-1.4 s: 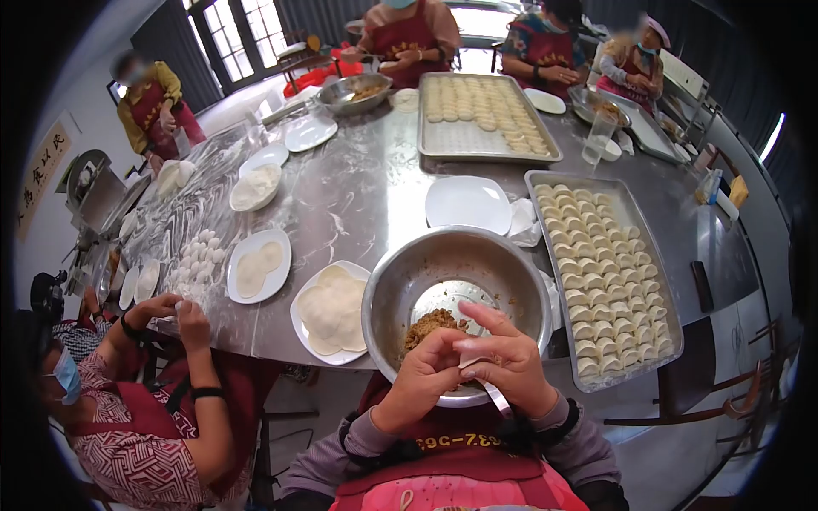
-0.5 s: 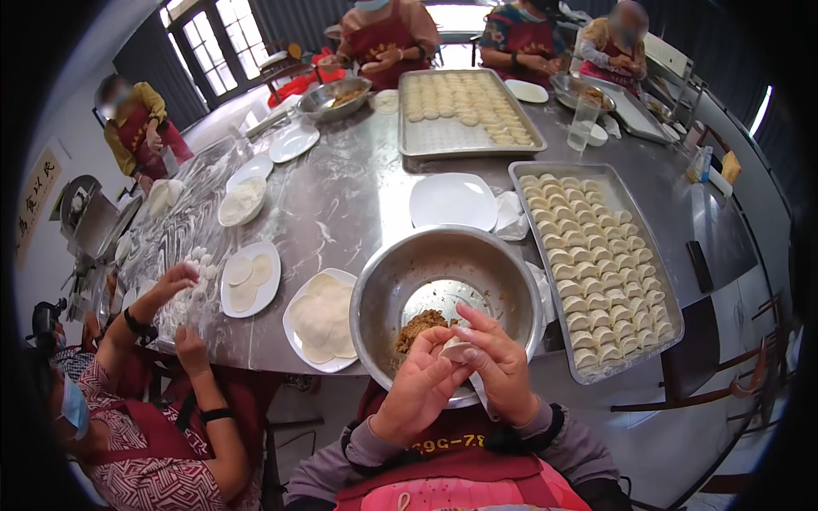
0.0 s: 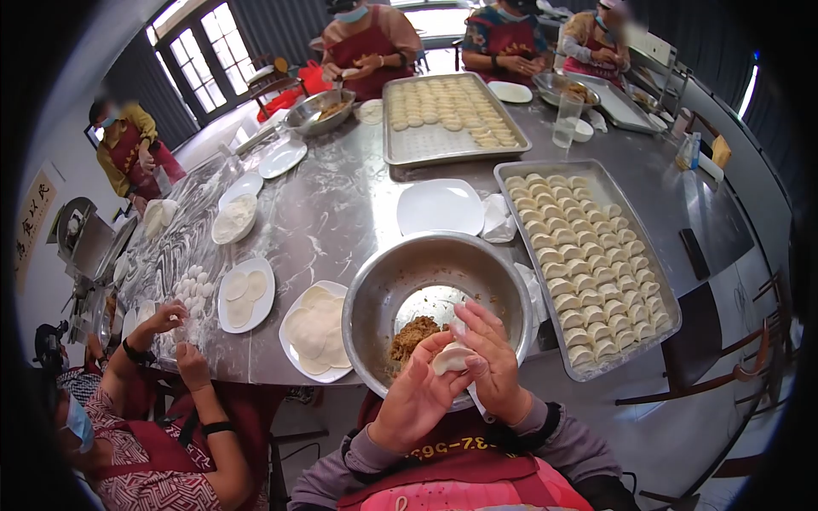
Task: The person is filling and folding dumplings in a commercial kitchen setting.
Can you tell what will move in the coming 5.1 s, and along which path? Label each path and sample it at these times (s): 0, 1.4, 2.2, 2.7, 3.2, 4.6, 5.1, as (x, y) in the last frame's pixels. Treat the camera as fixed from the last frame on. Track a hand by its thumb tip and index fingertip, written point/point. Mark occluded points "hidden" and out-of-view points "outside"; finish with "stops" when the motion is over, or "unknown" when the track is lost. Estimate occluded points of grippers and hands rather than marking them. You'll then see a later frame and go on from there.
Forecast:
folded dumpling: (451, 359) (450, 370) (441, 374) (453, 360) (458, 359) (612, 190) (602, 196)
flat metal filling spatula: (478, 400) (482, 400) (483, 401) (482, 399) (484, 401) (482, 366) (482, 366)
left hand: (417, 353)/(452, 335) (424, 345)/(468, 340) (422, 341)/(464, 343) (405, 335)/(462, 333) (409, 335)/(466, 332) (349, 319)/(354, 310) (346, 317)/(350, 307)
right hand: (464, 356)/(455, 326) (456, 362)/(446, 361) (448, 372)/(445, 367) (458, 355)/(446, 343) (466, 358)/(460, 330) (613, 192)/(610, 184) (600, 198)/(596, 191)

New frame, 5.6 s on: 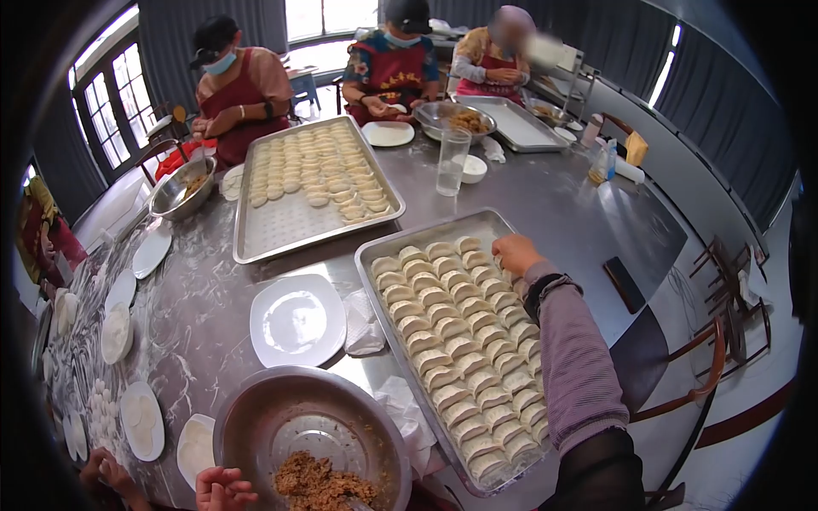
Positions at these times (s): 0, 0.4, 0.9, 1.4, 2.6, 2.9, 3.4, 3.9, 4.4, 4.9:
round dumpling wrapper: hidden hidden hidden hidden hidden hidden hidden (196, 469) (195, 474) (184, 484)
right hand: (503, 261)/(495, 254) (501, 257)/(493, 248) (522, 242)/(516, 237) (407, 489)/(384, 487) outside outside outside outside outside outside

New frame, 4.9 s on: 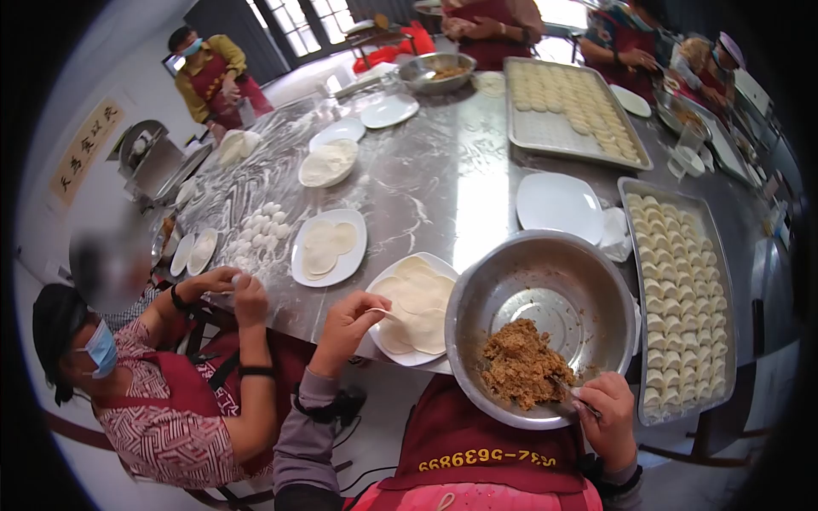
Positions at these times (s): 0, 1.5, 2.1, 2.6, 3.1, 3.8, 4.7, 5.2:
round dumpling wrapper: (382, 313) (389, 334) (391, 352) (415, 341) (419, 351) (424, 357) (520, 355) (508, 355)
flat metal filling spatula: (575, 396) (553, 353) (553, 350) (557, 335) (535, 348) (524, 357) (558, 366) (556, 369)
left hand: (385, 312)/(385, 306) (363, 332)/(386, 311) (354, 344)/(389, 327) (373, 335)/(407, 314) (384, 344)/(415, 326) (395, 353)/(419, 332) (490, 340)/(525, 331) (472, 342)/(511, 330)
right hand: (574, 404)/(582, 396) (581, 367)/(577, 354) (575, 346)/(566, 342) (594, 322)/(582, 322) (555, 338)/(547, 336) (548, 350)/(534, 347) (591, 382)/(585, 370) (598, 374)/(588, 363)

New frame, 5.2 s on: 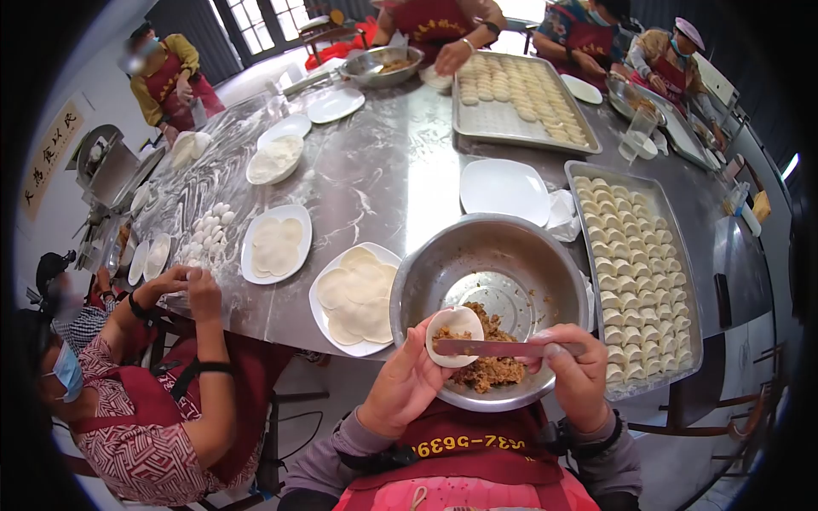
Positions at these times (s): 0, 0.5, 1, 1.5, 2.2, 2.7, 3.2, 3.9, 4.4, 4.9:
round dumpling wrapper: (454, 337) (451, 336) (452, 336) (432, 334) (503, 366) (503, 369) (492, 362) stops
flat metal filling spatula: (506, 349) (522, 331) (519, 330) (536, 344) (541, 381) (544, 410) (542, 398) (531, 387) (534, 398) (533, 398)
left hand: (414, 325)/(455, 312) (410, 323)/(452, 311) (409, 325)/(450, 311) (386, 325)/(427, 310) (473, 340)/(508, 334) (509, 392)/(514, 346) (495, 380)/(504, 337) (504, 375)/(509, 337) (503, 375)/(512, 343) (497, 366)/(503, 335)
right hand: (548, 350)/(536, 339) (568, 329)/(555, 322) (565, 328)/(552, 321) (580, 352)/(570, 347) (530, 390)/(529, 389) (514, 368)/(522, 360) (524, 359)/(529, 343) (516, 367)/(529, 359) stops

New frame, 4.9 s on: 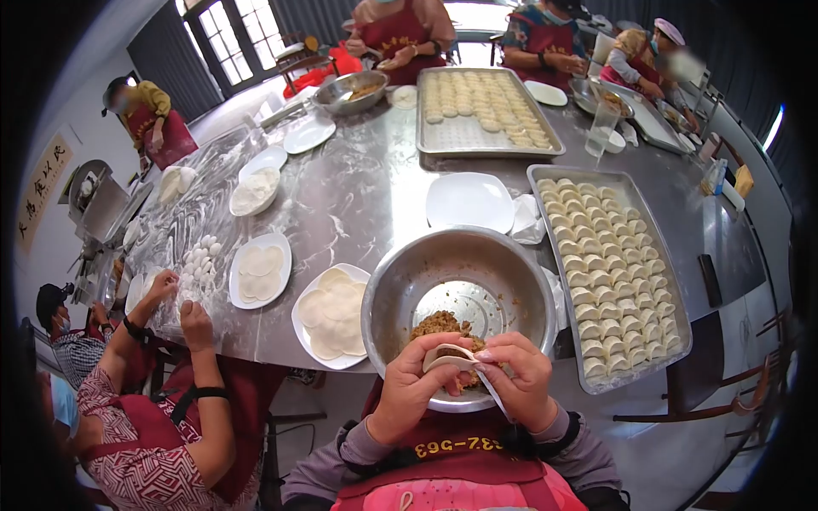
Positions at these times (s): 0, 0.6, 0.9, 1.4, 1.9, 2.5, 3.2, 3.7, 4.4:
round dumpling wrapper: (449, 359) (452, 367) (455, 366) (453, 364) (461, 370) stops
left hand: (455, 365)/(458, 336) (459, 376)/(460, 341) (459, 380)/(469, 350) (455, 373)/(453, 331) (462, 380)/(471, 353) (462, 370)/(472, 340) (452, 365)/(457, 333) (462, 379)/(470, 346) (466, 379)/(471, 338)

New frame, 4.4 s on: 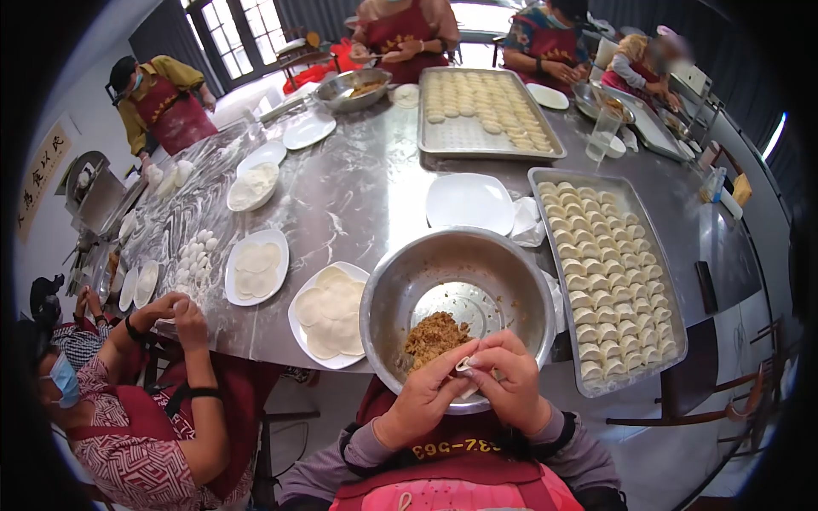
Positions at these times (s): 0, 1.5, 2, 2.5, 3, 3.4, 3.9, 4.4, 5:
left hand: (466, 381)/(472, 340) (462, 386)/(453, 330) (463, 382)/(465, 346) (460, 382)/(460, 356) (466, 390)/(463, 355) (455, 381)/(462, 345) (439, 370)/(464, 339) (437, 363)/(467, 341) (433, 362)/(469, 346)
right hand: (472, 371)/(475, 358) (459, 378)/(453, 364) (459, 383)/(455, 369) (459, 383)/(453, 370) (461, 374)/(455, 363) (463, 372)/(458, 359) (468, 367)/(458, 351) (474, 363)/(462, 348) (469, 371)/(467, 345)

